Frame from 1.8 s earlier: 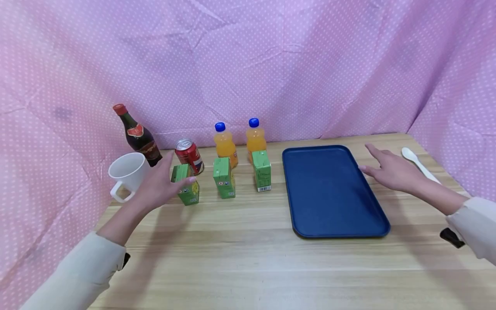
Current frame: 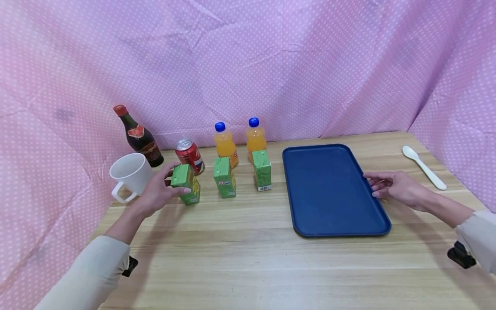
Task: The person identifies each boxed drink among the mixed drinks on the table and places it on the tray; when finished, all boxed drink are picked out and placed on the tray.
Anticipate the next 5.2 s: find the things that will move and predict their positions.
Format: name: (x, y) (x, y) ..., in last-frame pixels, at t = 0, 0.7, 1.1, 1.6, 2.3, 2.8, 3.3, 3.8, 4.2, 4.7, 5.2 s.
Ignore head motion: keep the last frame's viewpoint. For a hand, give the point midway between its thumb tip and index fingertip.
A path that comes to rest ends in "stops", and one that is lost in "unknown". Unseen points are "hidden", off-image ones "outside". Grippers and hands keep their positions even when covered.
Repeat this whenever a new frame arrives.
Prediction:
green drink carton: (186, 184) (183, 179) (181, 161) (206, 141) (255, 135) (285, 140) (299, 146) (303, 158) stops
left hand: (182, 176) (178, 172) (177, 153) (203, 131) (256, 126) (288, 130) (300, 139) (305, 151) (308, 154) (304, 143) (289, 133)

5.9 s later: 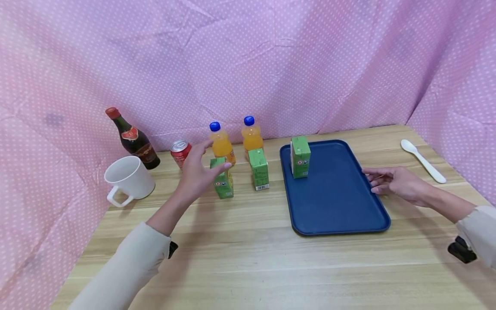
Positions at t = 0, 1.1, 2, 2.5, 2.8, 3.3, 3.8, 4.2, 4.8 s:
green drink carton: (222, 178) (222, 177) (221, 170) (231, 148) (255, 134) (299, 120) (338, 125) (348, 138) (351, 155)
left hand: (219, 152) (216, 169) (217, 163) (226, 137) (253, 123) (303, 107) (344, 112) (355, 127) (356, 145)

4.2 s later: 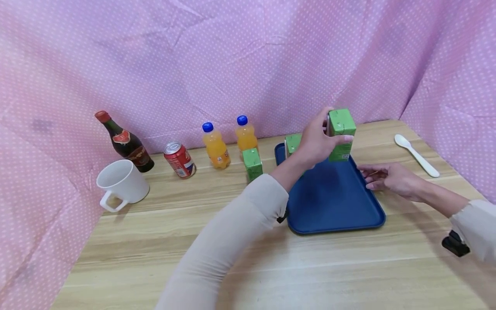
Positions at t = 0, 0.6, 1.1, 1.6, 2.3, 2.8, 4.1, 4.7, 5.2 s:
green drink carton: (341, 135) (344, 153) (339, 160) stops
green drink carton: (253, 164) (253, 164) (253, 164) (253, 164) (253, 164) (253, 164) (253, 170) (257, 173) (274, 174)
left hand: (348, 125) (350, 142) (343, 149) (340, 149) (302, 135) (248, 148) (251, 161) (257, 164) (275, 165)

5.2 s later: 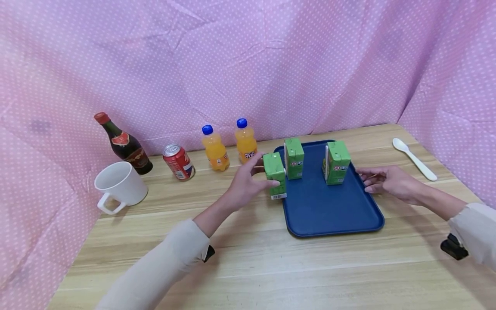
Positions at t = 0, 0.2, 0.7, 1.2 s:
green drink carton: (275, 176) (285, 179) (296, 188) (299, 189)
left hand: (275, 168) (285, 172) (298, 180) (299, 180)

